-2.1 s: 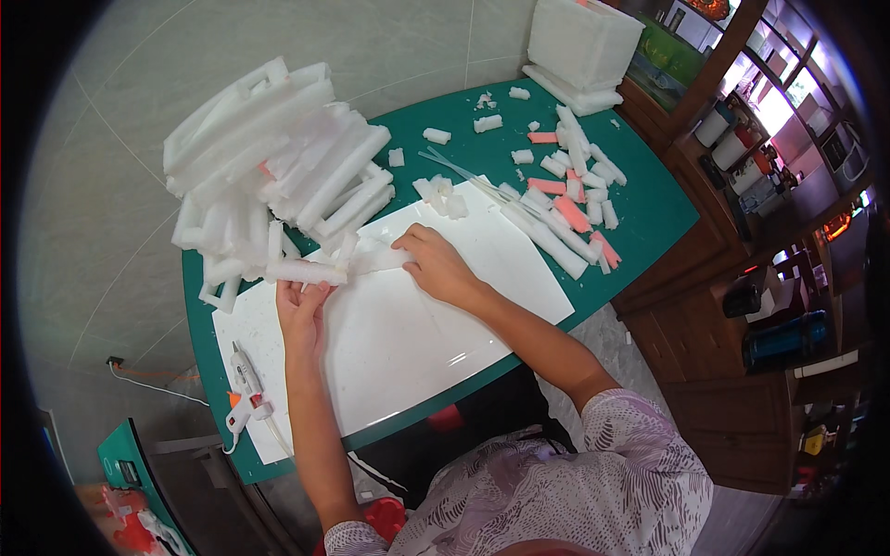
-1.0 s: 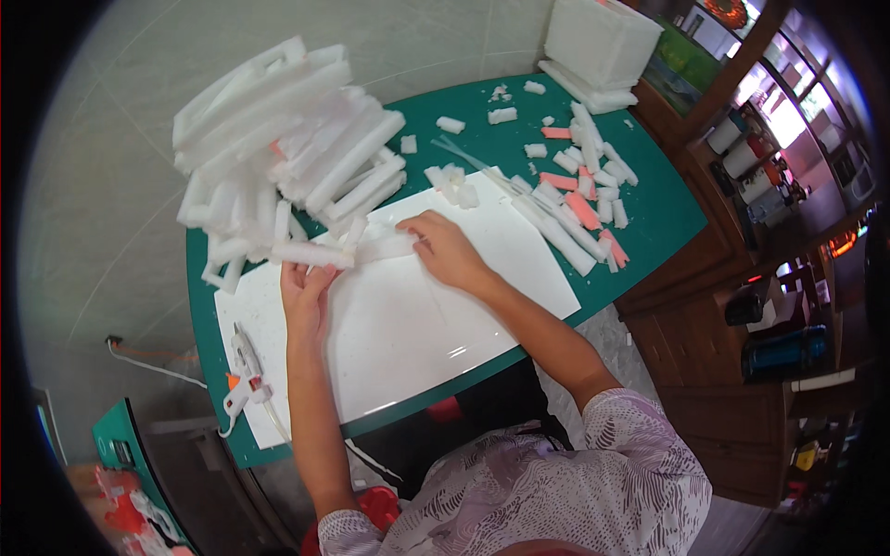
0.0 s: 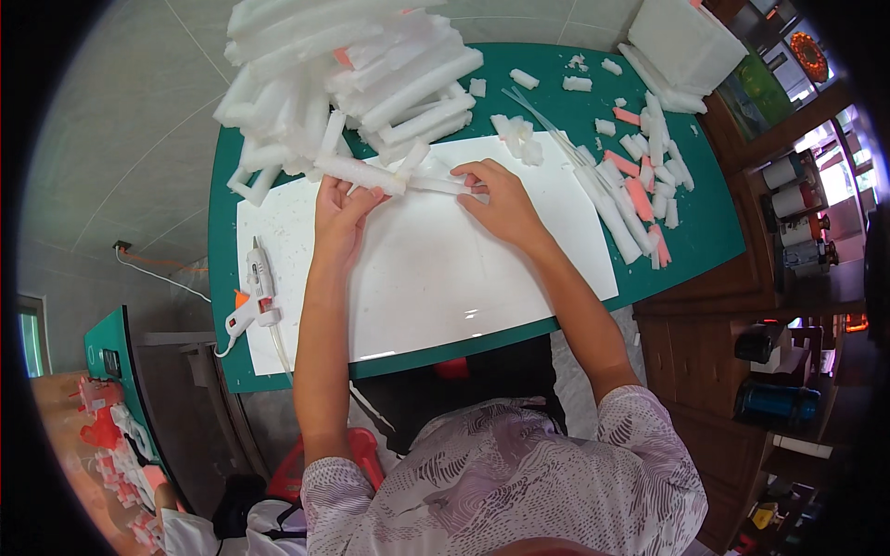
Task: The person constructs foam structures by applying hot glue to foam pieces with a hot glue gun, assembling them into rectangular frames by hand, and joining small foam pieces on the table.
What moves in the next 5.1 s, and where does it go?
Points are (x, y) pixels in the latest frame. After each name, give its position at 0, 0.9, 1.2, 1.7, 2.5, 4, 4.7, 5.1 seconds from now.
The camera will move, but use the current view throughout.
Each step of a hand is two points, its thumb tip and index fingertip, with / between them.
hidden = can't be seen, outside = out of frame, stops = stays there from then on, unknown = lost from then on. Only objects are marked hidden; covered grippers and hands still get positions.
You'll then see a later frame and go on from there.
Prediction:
right hand: (466, 195)/(455, 174) (464, 195)/(462, 182) (466, 198)/(463, 185) (463, 204)/(459, 184) (461, 203)/(460, 183) (470, 184)/(474, 175) stops

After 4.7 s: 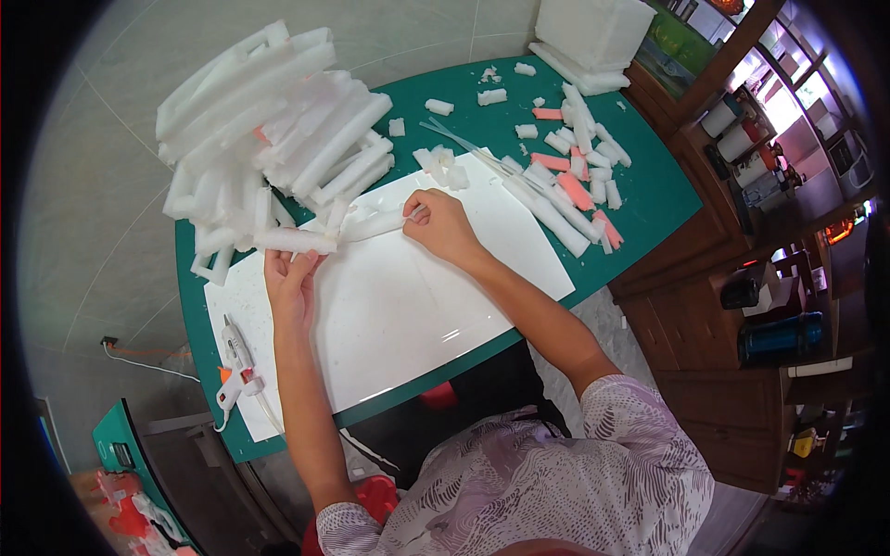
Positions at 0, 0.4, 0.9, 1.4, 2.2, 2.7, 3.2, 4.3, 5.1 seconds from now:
U-shaped white foam frame: (295, 240) (295, 241) (295, 240) (296, 240) (299, 237) (305, 235) (338, 239) (356, 240) (339, 245)
left hand: (309, 248)/(290, 223) (310, 247)/(291, 223) (309, 247)/(291, 223) (311, 247)/(291, 224) (313, 247)/(294, 222) (321, 249)/(298, 222) (352, 257)/(330, 221) (309, 236)/(325, 232) (293, 240)/(314, 237)
right hand: (407, 224)/(409, 214) (407, 226)/(408, 217) (406, 226)/(409, 219) (409, 225)/(408, 216) (414, 217)/(406, 204) (424, 199)/(415, 195) (385, 240)/(379, 220) (387, 228)/(378, 210) (377, 231)/(371, 206)

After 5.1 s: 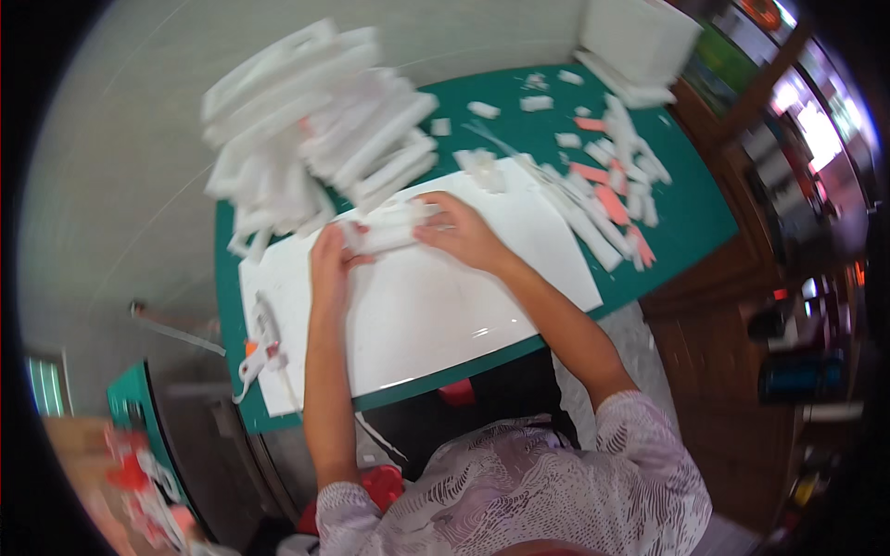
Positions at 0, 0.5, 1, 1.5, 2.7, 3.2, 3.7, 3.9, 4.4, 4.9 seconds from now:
U-shaped white foam frame: (385, 234) (414, 225) (412, 227) (410, 235) (407, 248) stops
white hot glue gun: (263, 341) (264, 327) (273, 331) (222, 335) (364, 288) (366, 292) (369, 291) (369, 289) (357, 286) (338, 276)
left hand: (341, 223)/(361, 222) (264, 332)/(256, 309) (261, 358)/(250, 327) (240, 376)/(223, 342) (367, 311)/(358, 290) (374, 314)/(366, 298) (376, 313)/(362, 293) (372, 314)/(360, 290) (366, 309)/(351, 283) (356, 301)/(355, 283)
right hand: (423, 225)/(421, 200) (435, 225)/(433, 204) (433, 227)/(435, 205) (431, 232)/(433, 210) (410, 265)/(405, 254) (408, 269)/(408, 264) (413, 270)/(412, 267) (414, 271)/(413, 270) stops

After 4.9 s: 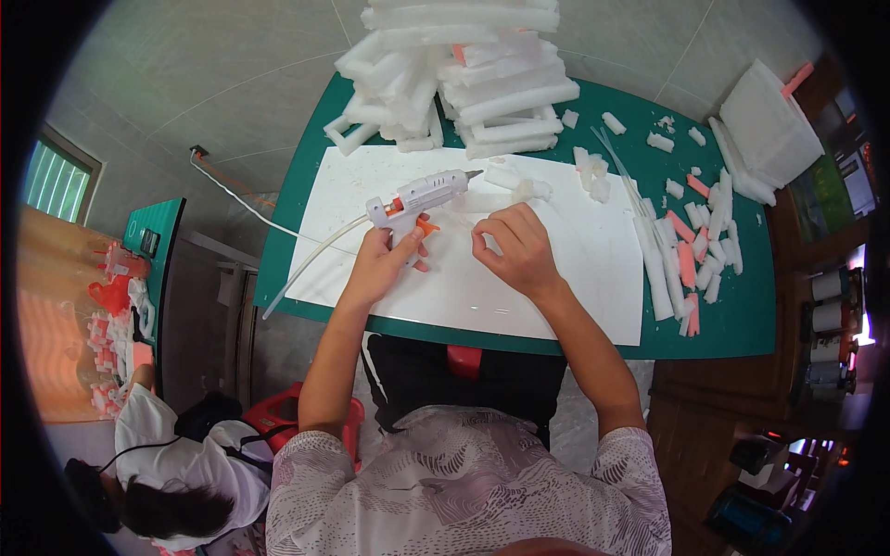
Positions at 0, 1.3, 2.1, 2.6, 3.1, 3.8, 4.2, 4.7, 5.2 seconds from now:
white hot glue gun: (419, 197) (393, 229) (355, 211) (340, 211) (354, 215) (360, 224) stops
thin translucent glue scrap: hidden (499, 199) (527, 207) (563, 226) (616, 285) (620, 297) (613, 298) (614, 301) (606, 296)
left hand: (419, 231)/(423, 216) (377, 254)/(378, 255) (350, 240)/(355, 233) (335, 236)/(343, 227) (350, 239)/(356, 226) (354, 249)/(361, 236) stops
right hand: (481, 232)/(483, 230) (511, 202)/(516, 199) (534, 189)/(536, 184) (581, 222)/(583, 215) (636, 287)/(642, 285) (637, 301)/(632, 283) (619, 304)/(620, 287) (620, 322)/(619, 283) (612, 305)/(617, 297)

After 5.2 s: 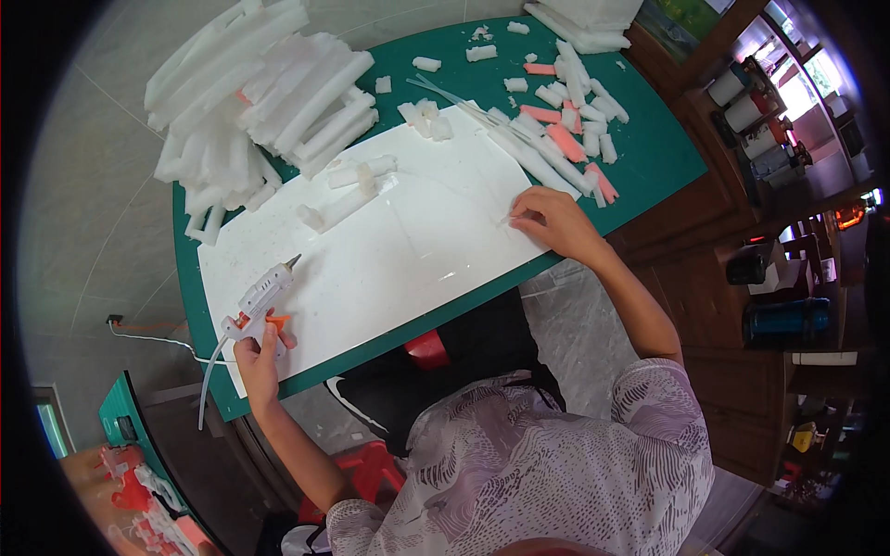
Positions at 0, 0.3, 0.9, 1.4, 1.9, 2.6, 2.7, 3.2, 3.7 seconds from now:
thin translucent glue scrap: (508, 218) (503, 211) (513, 220) (516, 216) (520, 213) (525, 217) (528, 216) (525, 211) (529, 207)
right hand: (518, 223)/(518, 213) (513, 212)/(516, 205) (523, 224)/(523, 212) (525, 215)/(529, 206) (533, 212)/(533, 202) stops

